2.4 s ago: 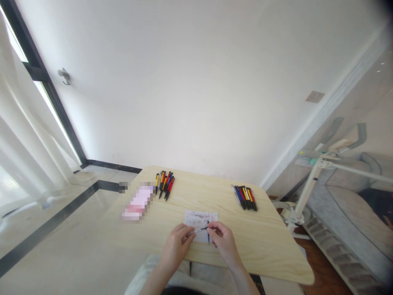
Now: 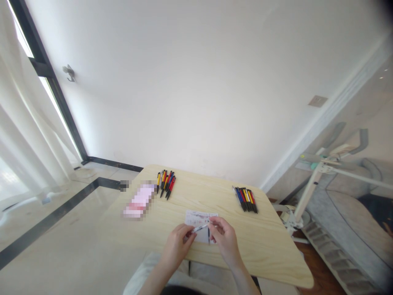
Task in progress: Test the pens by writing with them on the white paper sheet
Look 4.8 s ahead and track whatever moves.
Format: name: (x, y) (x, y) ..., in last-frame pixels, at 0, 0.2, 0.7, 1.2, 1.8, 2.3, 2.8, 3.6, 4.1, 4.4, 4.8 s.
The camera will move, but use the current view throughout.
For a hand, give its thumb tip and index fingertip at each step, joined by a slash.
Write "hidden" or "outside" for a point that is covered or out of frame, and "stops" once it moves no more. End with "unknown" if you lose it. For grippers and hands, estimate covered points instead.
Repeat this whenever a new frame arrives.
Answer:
thin white ink refill: (202, 227) (202, 227) (202, 227) (205, 224) (208, 226) (208, 227) (206, 227) (207, 227) (198, 229) (195, 232) (197, 228)
left hand: (195, 233)/(197, 233) (195, 234)/(197, 233) (195, 234)/(196, 238) (195, 234)/(197, 234) (196, 236)/(197, 235) (193, 231)/(195, 240) (193, 231)/(194, 241) (194, 235)/(198, 233) (196, 235)/(197, 227) (196, 234)/(200, 232) (195, 232)/(196, 231)
right hand: (209, 223)/(209, 221) (209, 223)/(209, 220) (208, 223)/(207, 221) (208, 222)/(206, 219) (213, 220)/(213, 215) (210, 225)/(209, 222) (208, 228)/(206, 225) (214, 220)/(215, 217) (201, 228)/(201, 225) (200, 230)/(200, 229) (216, 227)/(214, 226)

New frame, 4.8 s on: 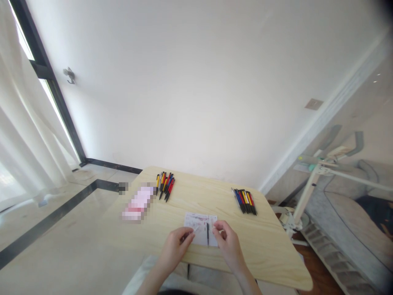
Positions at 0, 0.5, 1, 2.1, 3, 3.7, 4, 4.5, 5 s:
black pen grip section: (208, 234) (208, 234) (208, 234) (215, 228) hidden hidden (217, 230) (233, 216) (245, 227)
right hand: (214, 229)/(213, 228) (216, 236)/(209, 237) (212, 238)/(212, 241) (212, 241)/(212, 245) (212, 239)/(211, 242) (210, 240)/(209, 243) (208, 233)/(207, 235) (222, 218)/(219, 217) (235, 224)/(237, 225)

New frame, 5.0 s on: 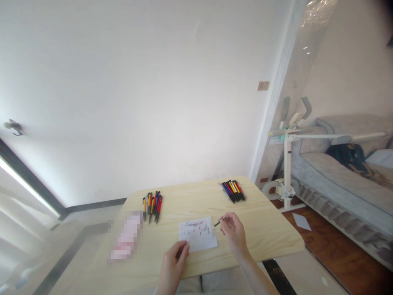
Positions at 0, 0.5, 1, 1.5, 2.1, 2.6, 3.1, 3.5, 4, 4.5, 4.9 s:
black pen grip section: (219, 223) (213, 226) (208, 227) (206, 229) (206, 230) (209, 224) (205, 229) (203, 231) (201, 233) (200, 235) (198, 238)
right hand: (221, 220)/(224, 221) (217, 220)/(220, 222) (212, 222)/(215, 223) (210, 222)/(213, 225) (210, 224)/(213, 226) (214, 218)/(217, 220) (210, 223)/(212, 225) (207, 224)/(209, 226) (206, 225)/(206, 227) (204, 226)/(205, 230) (203, 229)/(203, 233)

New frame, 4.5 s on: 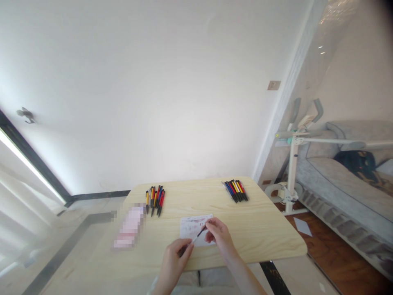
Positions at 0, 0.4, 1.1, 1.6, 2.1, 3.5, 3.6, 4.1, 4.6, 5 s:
right hand: (207, 222)/(206, 227) (205, 225)/(205, 229) (202, 229)/(202, 233) (201, 229)/(201, 234) (201, 229)/(201, 235) (207, 231)/(208, 235) (211, 230)/(213, 235) (217, 222)/(216, 230) (211, 228)/(208, 227) (211, 230)/(208, 230)

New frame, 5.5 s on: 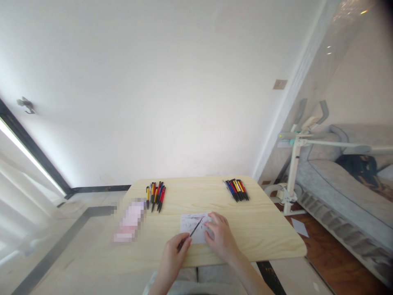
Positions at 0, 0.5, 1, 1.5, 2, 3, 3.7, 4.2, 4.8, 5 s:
black pen grip section: (195, 229) (195, 228) (194, 228) (194, 228) (193, 229) (189, 225) stops
small pen tip cone: hidden hidden hidden hidden hidden hidden (204, 213) (209, 216) stops
right hand: (209, 231)/(205, 227) (209, 228)/(204, 225) (209, 226)/(204, 225) (201, 225)/(200, 227) (197, 223)/(199, 228) (194, 229)/(196, 230) (204, 217)/(204, 217) (211, 221)/(209, 215) (212, 221)/(211, 221) (211, 217)/(210, 218)

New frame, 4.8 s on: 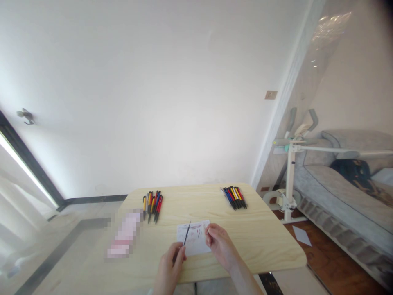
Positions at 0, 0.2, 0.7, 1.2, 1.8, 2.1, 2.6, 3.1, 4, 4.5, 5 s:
black pen grip section: (187, 235) (187, 236) (191, 239) stops
small pen tip cone: (208, 229) (207, 227) (202, 224) (202, 225) (201, 226) (201, 226) (200, 228) (199, 231) (198, 231) (197, 233) (196, 234)
right hand: (209, 231)/(208, 231) (208, 227)/(207, 228) (205, 223)/(204, 222) (205, 223)/(204, 224) (204, 224)/(204, 225) (204, 225)/(203, 225) (203, 227)/(201, 228) (201, 230)/(200, 231) (199, 230)/(198, 232) (198, 231)/(197, 234) (196, 232)/(195, 236)

